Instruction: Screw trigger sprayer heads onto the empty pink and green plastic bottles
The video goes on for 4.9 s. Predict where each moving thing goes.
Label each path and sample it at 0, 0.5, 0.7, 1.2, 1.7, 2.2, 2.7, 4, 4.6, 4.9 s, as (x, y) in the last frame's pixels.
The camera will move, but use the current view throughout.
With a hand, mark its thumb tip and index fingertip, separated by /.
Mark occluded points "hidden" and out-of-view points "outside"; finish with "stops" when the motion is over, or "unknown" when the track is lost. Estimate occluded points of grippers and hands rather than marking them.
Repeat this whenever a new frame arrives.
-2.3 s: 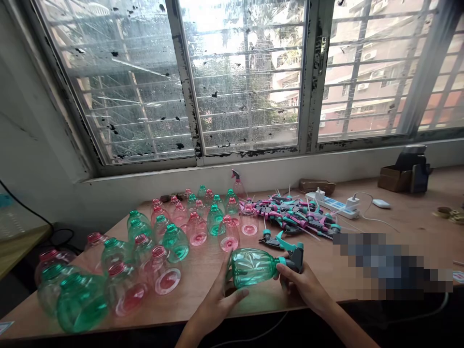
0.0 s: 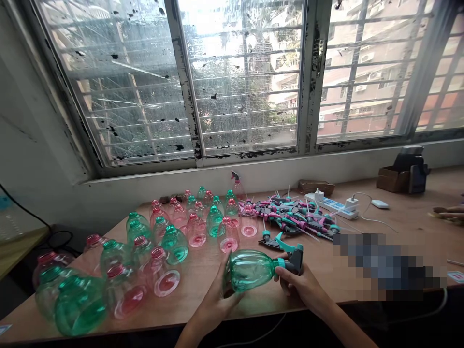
left hand: (245, 291)/(230, 248) (246, 292)/(232, 247) (246, 293)/(231, 248) (246, 294)/(229, 248) (247, 294)/(230, 248) (246, 292)/(230, 248) (246, 287)/(235, 249) (240, 277)/(237, 251) (243, 281)/(242, 253) (248, 291)/(236, 249)

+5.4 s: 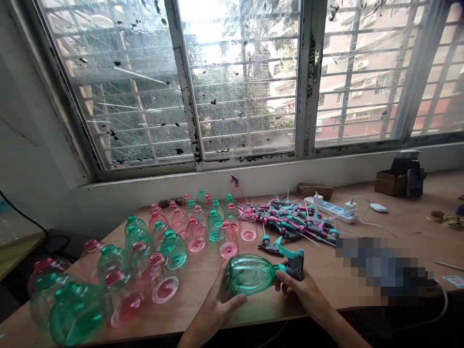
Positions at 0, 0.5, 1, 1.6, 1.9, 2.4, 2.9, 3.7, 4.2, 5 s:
left hand: (245, 293)/(234, 254) (246, 291)/(239, 257) (241, 288)/(238, 259) (245, 294)/(238, 256) (246, 299)/(232, 253) (247, 297)/(231, 251) (245, 295)/(233, 253) (247, 298)/(234, 252) (239, 281)/(237, 255) (245, 290)/(240, 257)

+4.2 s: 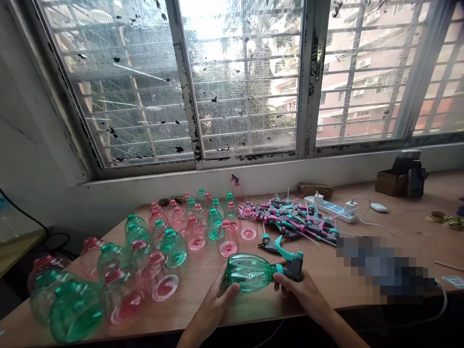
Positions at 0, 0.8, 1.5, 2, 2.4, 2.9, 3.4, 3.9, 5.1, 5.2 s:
green plastic bottle: (249, 273) (253, 274) (253, 274) (253, 273) (253, 273) (253, 275) (254, 274) (252, 276) (252, 279) (254, 281)
left hand: (239, 280)/(237, 254) (245, 289)/(241, 256) (247, 298)/(233, 252) (246, 295)/(232, 252) (238, 285)/(235, 255) (240, 288)/(237, 257) (239, 286)/(234, 255) (245, 298)/(229, 253) (247, 302)/(237, 257) (249, 308)/(238, 260)
right hand: (275, 273)/(273, 270) (278, 268)/(278, 266) (278, 268)/(279, 283) (277, 267)/(279, 289) (277, 267)/(278, 286) (279, 267)/(281, 283) (277, 267)/(279, 284) (277, 269)/(278, 280) (277, 271)/(282, 286) (277, 268)/(285, 290)

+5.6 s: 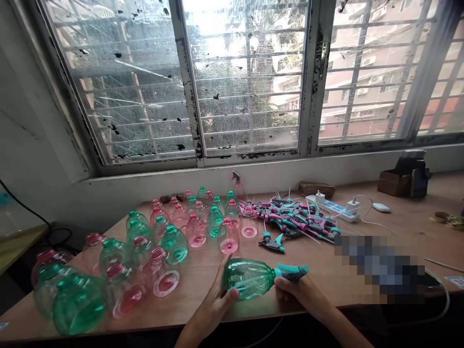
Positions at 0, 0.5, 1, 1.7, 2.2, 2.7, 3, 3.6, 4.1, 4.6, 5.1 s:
green plastic bottle: (249, 278) (249, 284) (253, 289) (275, 250) (263, 187) stops
black and teal sprayer head: (291, 273) (286, 262) (287, 260) (303, 227) (271, 173) (262, 176) stops
pink plastic bottle: (229, 236) (229, 236) (229, 236) (229, 236) (229, 236) (229, 236) (229, 236) (229, 236) (229, 236) (229, 236) (256, 239)
black and teal sprayer head: (272, 245) (272, 245) (272, 245) (272, 245) (272, 245) (272, 245) (272, 245) (272, 245) (272, 250) (270, 251) (279, 251)
left hand: (235, 288)/(233, 254) (252, 312)/(239, 264) (256, 323)/(246, 273) (259, 325)/(245, 263) (256, 321)/(250, 267) (253, 306)/(254, 271) (250, 306)/(256, 273) (251, 307)/(248, 266) (241, 285)/(243, 262) (216, 229)/(205, 217) (261, 251)/(252, 226)
right hand: (275, 277)/(280, 294) (270, 267)/(280, 289) (273, 264)/(296, 292) (301, 230)/(305, 242) (270, 178)/(273, 177) (263, 180)/(267, 178) (262, 182)/(265, 181) (271, 214)/(273, 204) (275, 270)/(270, 251) (274, 272)/(271, 246) (275, 274)/(267, 252)

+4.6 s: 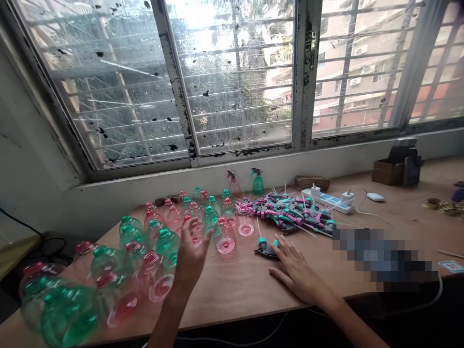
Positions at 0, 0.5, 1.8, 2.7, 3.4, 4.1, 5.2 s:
pink plastic bottle: (225, 236) (253, 238) (239, 258) hidden (245, 262) (244, 266) (244, 267)
black and pink sprayer head: hidden hidden (300, 226) (306, 213) (278, 265) (280, 270) (278, 273)
left hand: (210, 232)/(199, 219) (258, 250)/(248, 225) (234, 272)/(230, 246) unknown
right hand: (273, 270)/(269, 244) (273, 272)/(265, 250) (286, 222)/(282, 221) (317, 207)/(316, 205) (269, 264)/(266, 255) (267, 265)/(268, 261) (264, 269)/(265, 265)

